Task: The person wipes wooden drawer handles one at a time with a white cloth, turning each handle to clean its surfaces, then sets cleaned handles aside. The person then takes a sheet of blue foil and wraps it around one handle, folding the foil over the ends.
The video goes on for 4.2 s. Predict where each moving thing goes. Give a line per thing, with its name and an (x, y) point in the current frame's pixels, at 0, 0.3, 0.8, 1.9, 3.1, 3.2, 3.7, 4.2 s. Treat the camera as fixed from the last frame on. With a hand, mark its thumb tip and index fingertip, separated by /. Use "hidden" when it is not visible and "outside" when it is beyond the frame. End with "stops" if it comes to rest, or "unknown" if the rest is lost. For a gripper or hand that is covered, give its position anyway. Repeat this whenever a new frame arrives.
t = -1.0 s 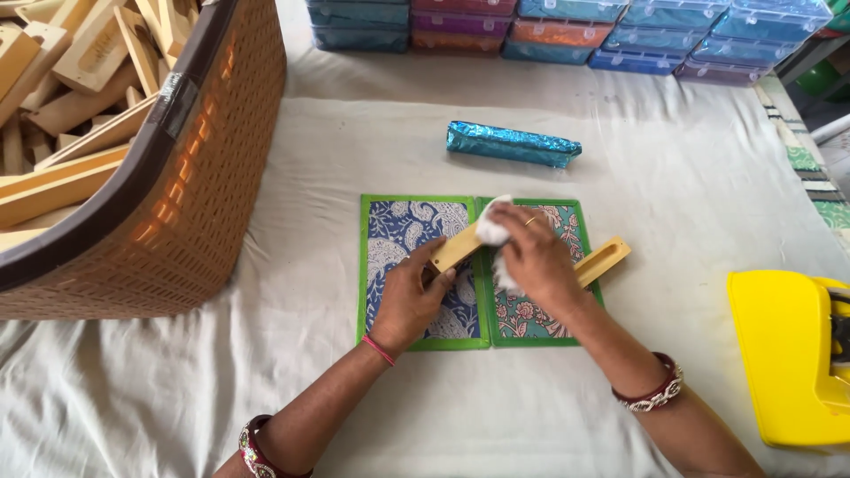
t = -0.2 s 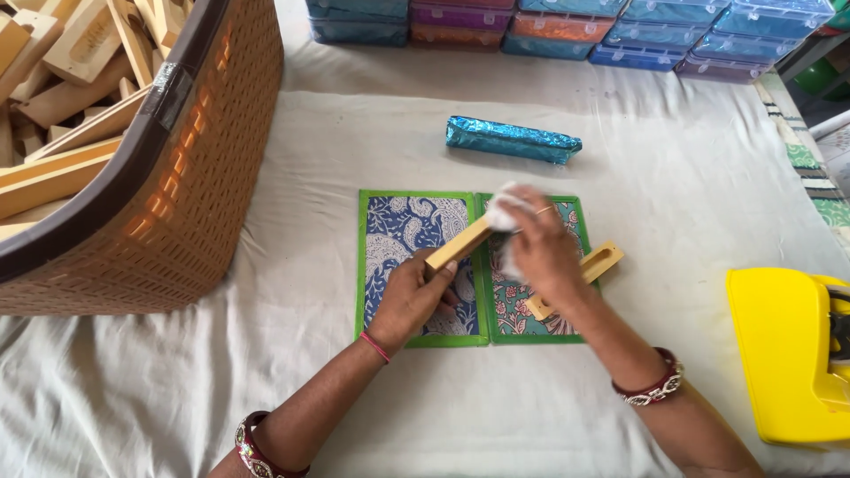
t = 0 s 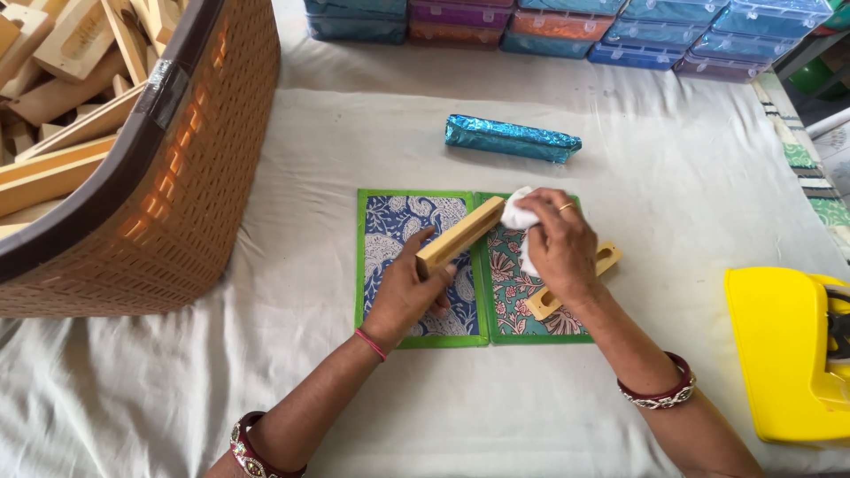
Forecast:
wooden drawer handle: (460, 235) (465, 242) (461, 237) (478, 251) (453, 237) (457, 239) (474, 262) (457, 240)
white cloth: (522, 220) (494, 231) (486, 233) (521, 245) (479, 266) (444, 291) (518, 254) (471, 256)
left hand: (449, 266)/(436, 235) (466, 289)/(456, 239) (439, 253)/(450, 249) (451, 253)/(468, 274) (436, 238)/(456, 249) (434, 239)/(457, 253) (459, 258)/(484, 284) (435, 242)/(458, 269)
right hand: (539, 225)/(522, 205) (509, 240)/(491, 228) (498, 246)/(480, 226) (522, 228)/(523, 193) (486, 287)/(467, 266) (465, 307)/(442, 290) (514, 241)/(511, 203) (461, 275)/(465, 223)

